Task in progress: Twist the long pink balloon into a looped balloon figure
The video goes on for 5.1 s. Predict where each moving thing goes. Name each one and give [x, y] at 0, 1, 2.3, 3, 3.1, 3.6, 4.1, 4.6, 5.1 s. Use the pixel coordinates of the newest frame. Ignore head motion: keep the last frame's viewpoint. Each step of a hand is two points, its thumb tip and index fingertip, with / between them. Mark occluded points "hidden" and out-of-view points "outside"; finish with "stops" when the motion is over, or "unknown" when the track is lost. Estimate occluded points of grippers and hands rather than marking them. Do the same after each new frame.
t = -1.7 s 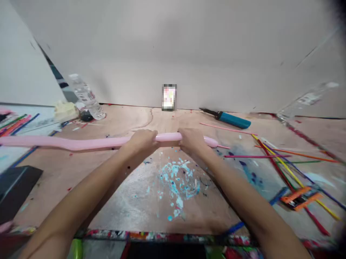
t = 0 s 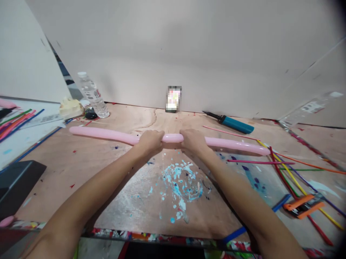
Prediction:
long pink inflated balloon: [172, 138] [180, 127] [230, 143] [247, 154] [248, 153] [245, 140] [246, 143] [245, 145] [245, 146]
left hand: [162, 141]/[161, 138] [158, 137]/[152, 131] [164, 147]/[164, 141] [169, 150]/[166, 146] [169, 149]/[166, 146] [162, 143]/[156, 139] [175, 150]/[167, 148] [172, 148]/[165, 145] [172, 148]/[165, 144]
right hand: [183, 141]/[182, 137] [206, 126]/[204, 123] [184, 143]/[180, 137] [177, 148]/[174, 144] [178, 147]/[175, 142] [200, 136]/[199, 132] [173, 149]/[175, 145] [176, 147]/[176, 142] [183, 145]/[182, 141]

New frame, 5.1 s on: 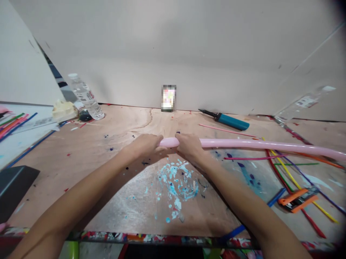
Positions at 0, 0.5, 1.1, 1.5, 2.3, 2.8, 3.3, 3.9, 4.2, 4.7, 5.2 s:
long pink inflated balloon: [238, 144] [234, 139] [243, 169] [245, 171] [228, 156] [241, 169] [232, 163] [230, 144] [230, 147] [227, 149] [226, 150]
left hand: [167, 149]/[160, 144] [139, 119]/[143, 127] [166, 145]/[169, 139] [167, 149]/[168, 145] [163, 146]/[159, 148] [168, 152]/[165, 147] [168, 152]/[162, 159] [163, 142]/[155, 149] [163, 142]/[156, 149] [160, 136]/[159, 134] [158, 131]/[154, 136]
right hand: [178, 145]/[177, 141] [195, 133]/[195, 131] [172, 151]/[172, 148] [171, 151]/[167, 148] [166, 145]/[167, 138] [172, 148]/[175, 155] [167, 148]/[167, 151] [167, 145]/[168, 140] [169, 147]/[166, 133] [170, 142]/[173, 137] [174, 139]/[175, 133]

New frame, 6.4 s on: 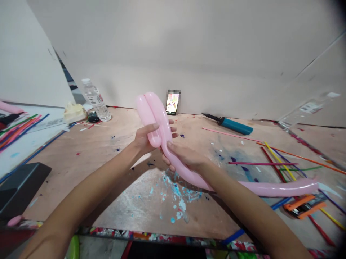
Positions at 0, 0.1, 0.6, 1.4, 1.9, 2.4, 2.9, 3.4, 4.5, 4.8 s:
long pink inflated balloon: [187, 173] [186, 174] [187, 173] [226, 172] [175, 139] [170, 141] [170, 147] [172, 144] [187, 161] [186, 163]
left hand: [157, 124]/[166, 117] [157, 125]/[165, 113] [163, 127]/[165, 111] [166, 125]/[165, 118] [162, 124]/[163, 117] [159, 123]/[160, 118] [146, 116]/[162, 115] [145, 120]/[157, 107] [136, 112]/[146, 98] [131, 109]/[142, 95]
right hand: [167, 140]/[162, 152] [168, 138]/[160, 151] [165, 139]/[162, 148] [170, 143]/[175, 133] [171, 140]/[170, 133] [173, 139]/[173, 146] [166, 146]/[171, 149] [167, 149]/[172, 142] [169, 134]/[167, 143] [161, 137]/[165, 143]

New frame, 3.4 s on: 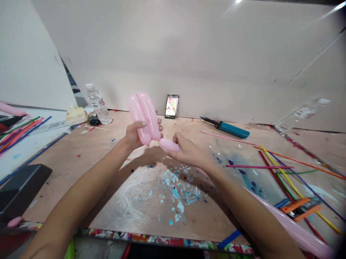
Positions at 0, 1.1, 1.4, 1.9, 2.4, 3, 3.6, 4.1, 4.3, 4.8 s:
long pink inflated balloon: [170, 146] [184, 163] [184, 164] [175, 167] [181, 161] [196, 152] [185, 154] [174, 153] [166, 144] [176, 163]
left hand: [145, 124]/[156, 111] [137, 116]/[147, 103] [132, 113]/[143, 100] [127, 112]/[143, 98] [145, 125]/[160, 107] [167, 141]/[183, 146] [174, 149]/[198, 153] [170, 146]/[180, 151] [157, 132]/[166, 140] [168, 169]/[184, 170]
right hand: [166, 152]/[171, 144] [168, 137]/[166, 146] [161, 139]/[164, 145] [160, 137]/[158, 147] [182, 112]/[173, 119] [207, 74]/[195, 87] [191, 69]/[188, 79] [176, 96]/[170, 99] [157, 151]/[159, 136] [181, 100]/[162, 103]

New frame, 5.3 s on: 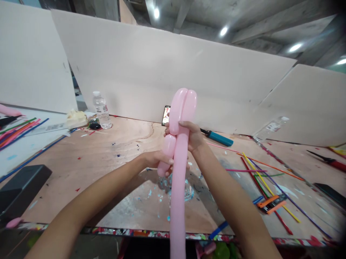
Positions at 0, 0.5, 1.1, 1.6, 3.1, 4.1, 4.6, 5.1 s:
long pink inflated balloon: [180, 162] [178, 157] [175, 161] [173, 159] [171, 152] [163, 121] [181, 159] [169, 132]
left hand: [175, 161]/[183, 163] [171, 139]/[167, 138] [141, 111]/[139, 113] [150, 120]/[152, 119] [167, 129]/[166, 134] [169, 128]/[166, 130] [163, 122]/[163, 124] [164, 122]/[163, 125]
right hand: [180, 122]/[170, 123] [179, 118]/[177, 114] [159, 151]/[164, 153] [160, 138]/[162, 140] [171, 123]/[160, 132] [166, 132]/[165, 136] [163, 128]/[164, 130] [162, 139]/[165, 137]

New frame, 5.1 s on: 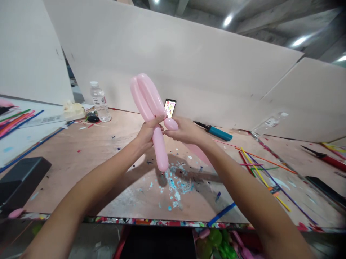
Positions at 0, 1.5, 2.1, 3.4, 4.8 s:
long pink inflated balloon: [171, 125] [180, 147] [183, 154] [181, 172] [179, 169]
left hand: [166, 114]/[165, 118] [173, 122]/[175, 129] [180, 130]/[178, 133] unknown
right hand: [164, 133]/[167, 130] [179, 130]/[169, 142] [176, 141]/[170, 145] [174, 157]/[168, 162] [174, 153]/[168, 163]

